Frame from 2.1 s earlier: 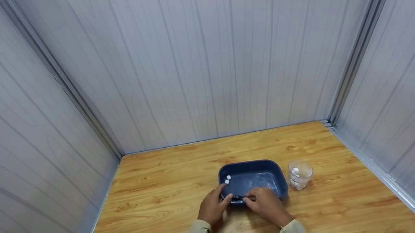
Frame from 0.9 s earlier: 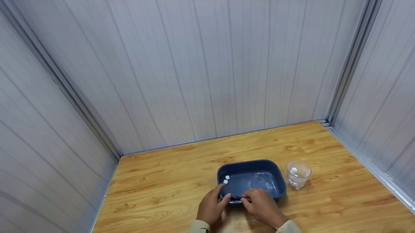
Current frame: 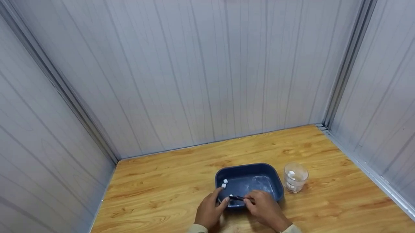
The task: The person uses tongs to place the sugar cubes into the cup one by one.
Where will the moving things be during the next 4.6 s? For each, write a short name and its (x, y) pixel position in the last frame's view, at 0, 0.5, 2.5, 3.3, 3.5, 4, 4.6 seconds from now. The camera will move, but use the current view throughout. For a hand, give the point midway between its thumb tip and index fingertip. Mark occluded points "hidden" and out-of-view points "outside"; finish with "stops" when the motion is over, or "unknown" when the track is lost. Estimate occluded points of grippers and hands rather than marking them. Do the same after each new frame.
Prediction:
black tongs: (241, 199) (244, 197) (261, 190) (273, 185) (276, 183) (286, 178) (294, 174)
white sugar cube: (231, 195) (234, 195) (250, 189) (261, 183) (264, 181) (273, 174) (281, 170)
right hand: (242, 198) (245, 198) (264, 191) (276, 186) (279, 185) (288, 180) (298, 177)

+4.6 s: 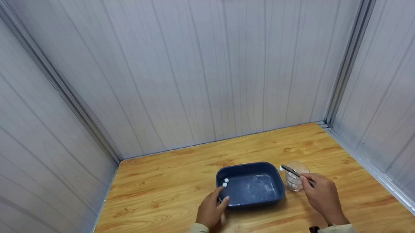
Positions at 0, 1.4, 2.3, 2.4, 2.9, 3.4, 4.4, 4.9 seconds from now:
black tongs: (295, 173) (301, 177) (300, 175) (300, 174) (297, 172) (292, 172) (288, 176) (271, 181)
white sugar cube: (281, 168) (292, 176) hidden hidden hidden hidden hidden hidden
right hand: (299, 175) (304, 178) (303, 175) (304, 175) (300, 174) (296, 174) (286, 177) (272, 181)

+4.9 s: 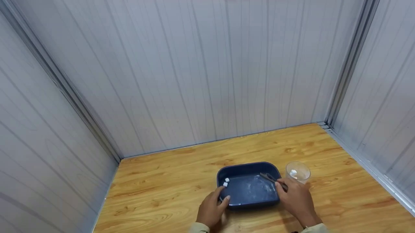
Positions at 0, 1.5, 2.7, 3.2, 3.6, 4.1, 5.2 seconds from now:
black tongs: (272, 181) (244, 189) (235, 189) (235, 189) (235, 189) (236, 189) (242, 186)
right hand: (274, 181) (243, 190) (233, 188) (234, 190) (235, 189) (236, 189) (243, 187)

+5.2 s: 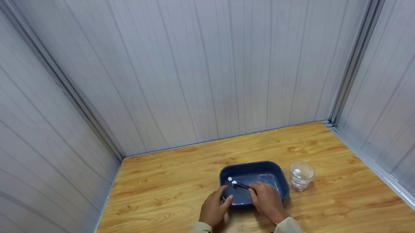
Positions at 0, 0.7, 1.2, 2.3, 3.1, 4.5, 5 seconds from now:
black tongs: (244, 186) (251, 185) (257, 184) (263, 182) (273, 181) (293, 175) (301, 173)
white sugar cube: (234, 183) (240, 180) (246, 179) (252, 177) (260, 174) (278, 166) (287, 163)
right hand: (246, 186) (253, 186) (259, 185) (267, 184) (276, 183) (296, 178) (305, 176)

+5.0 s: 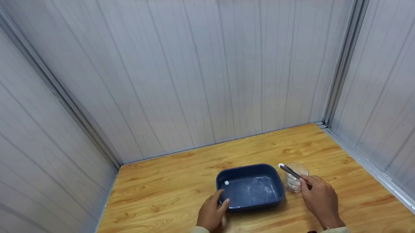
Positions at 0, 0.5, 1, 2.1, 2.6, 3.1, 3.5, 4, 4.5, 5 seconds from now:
black tongs: (295, 174) (301, 175) (304, 178) (300, 178) (300, 177) (299, 174) (295, 173) (286, 176) (273, 179) (265, 182)
white sugar cube: (281, 165) (288, 166) (291, 170) hidden hidden hidden hidden hidden hidden hidden
right hand: (299, 177) (306, 179) (308, 180) (301, 177) (301, 177) (304, 174) (301, 174) (290, 177) (277, 181) (269, 182)

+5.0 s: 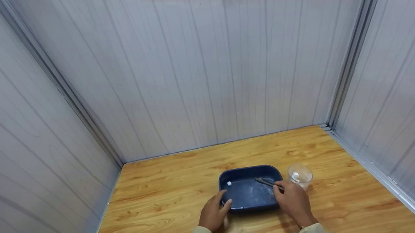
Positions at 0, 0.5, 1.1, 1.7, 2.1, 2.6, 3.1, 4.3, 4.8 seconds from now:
black tongs: (268, 183) (259, 187) (252, 188) (242, 188) (239, 188) (238, 188) (237, 188) (239, 187) (242, 185)
right hand: (272, 184) (263, 187) (255, 188) (244, 188) (241, 188) (239, 188) (238, 189) (241, 188) (244, 187)

